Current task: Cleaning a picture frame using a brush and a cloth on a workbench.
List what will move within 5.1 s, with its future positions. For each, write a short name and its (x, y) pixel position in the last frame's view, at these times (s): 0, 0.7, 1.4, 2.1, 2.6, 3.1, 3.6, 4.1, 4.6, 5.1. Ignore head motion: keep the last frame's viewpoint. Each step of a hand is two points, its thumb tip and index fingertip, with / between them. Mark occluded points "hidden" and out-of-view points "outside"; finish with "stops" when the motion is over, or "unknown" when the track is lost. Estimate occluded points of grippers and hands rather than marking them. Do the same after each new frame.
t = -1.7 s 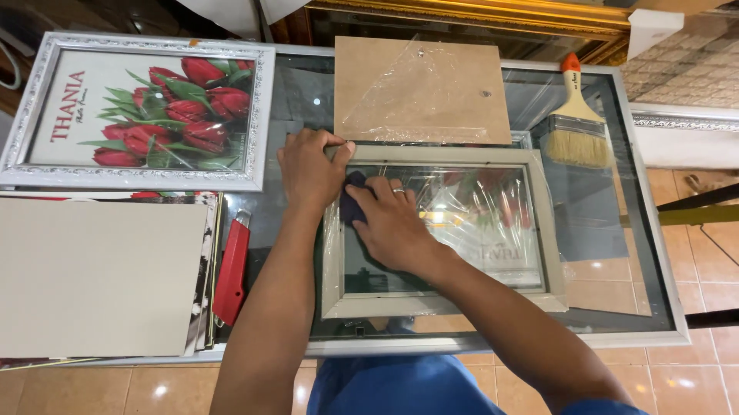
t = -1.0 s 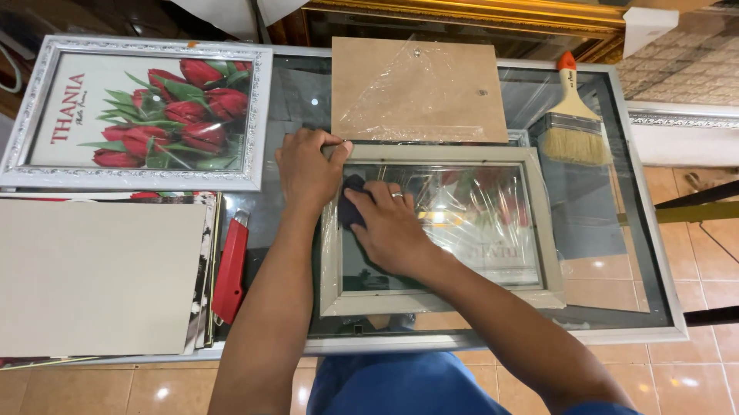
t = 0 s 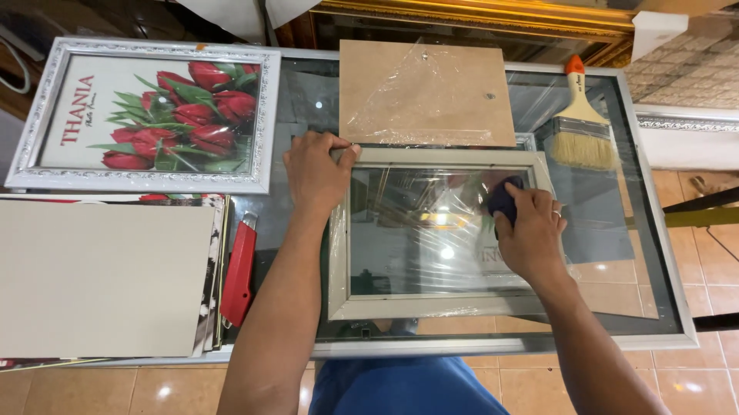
dark navy cloth: (503, 199) (487, 203) (506, 200) (484, 198) (370, 202) (397, 193) (498, 198) (364, 235) (506, 241) (447, 201)
left hand: (357, 150)/(347, 149) (355, 148)/(346, 149) (354, 149)/(346, 149) (354, 149)/(345, 149) (355, 150)/(345, 149) (353, 150)/(345, 149) (355, 148)/(346, 148) (352, 146)/(343, 148) (360, 134)/(349, 127) (450, 204)/(438, 181)
right hand: (491, 218)/(503, 186) (476, 224)/(483, 191) (495, 219)/(505, 187) (477, 224)/(478, 189) (383, 231)/(374, 192) (403, 219)/(401, 182) (490, 224)/(492, 187) (381, 257)/(358, 225) (502, 254)/(494, 219) (449, 227)/(461, 178)

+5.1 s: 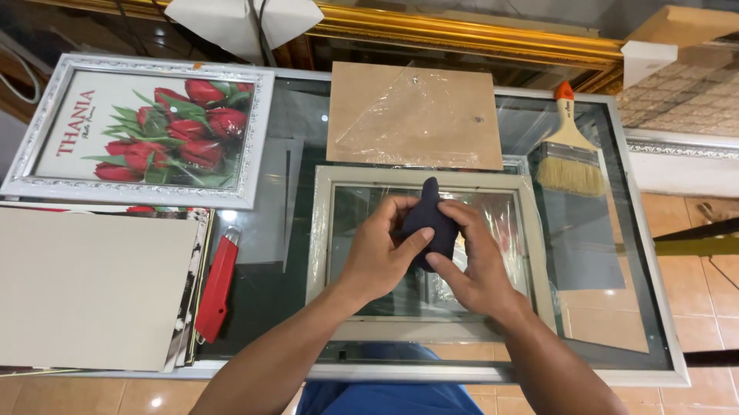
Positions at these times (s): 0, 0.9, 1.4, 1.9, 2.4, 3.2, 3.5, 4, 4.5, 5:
dark navy cloth: (428, 226) (436, 227) (385, 207) (428, 206) (460, 205) (458, 214) (349, 224) (503, 248) (410, 248) (429, 259)
left hand: (430, 230)/(421, 205) (423, 219)/(440, 219) (388, 195)/(386, 192) (393, 200)/(382, 189) (460, 215)/(443, 194) (459, 222)/(442, 217) (352, 226)/(332, 222) (496, 258)/(480, 250) (413, 259)/(397, 258) (429, 271)/(416, 264)
right hand: (430, 253)/(442, 204) (430, 263)/(456, 214) (460, 229)/(468, 194) (524, 189)/(518, 172) (526, 198)/(518, 172) stops

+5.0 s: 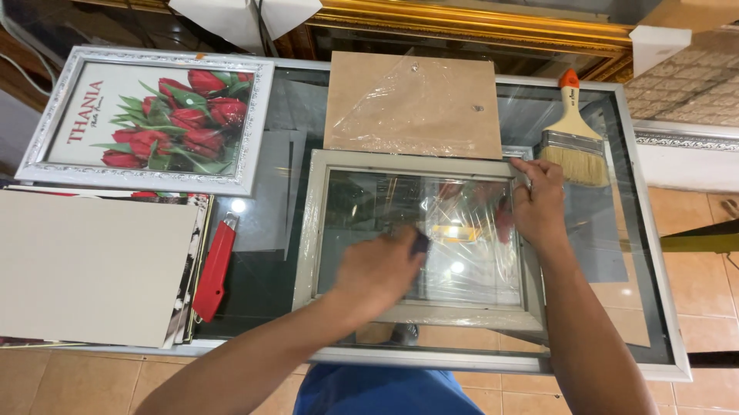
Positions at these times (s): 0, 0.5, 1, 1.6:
dark navy cloth: (418, 244) (487, 238) (340, 232) (482, 207)
left hand: (417, 256)/(406, 249) (492, 256)/(488, 254) (344, 227)/(326, 226) (478, 212)/(461, 204)

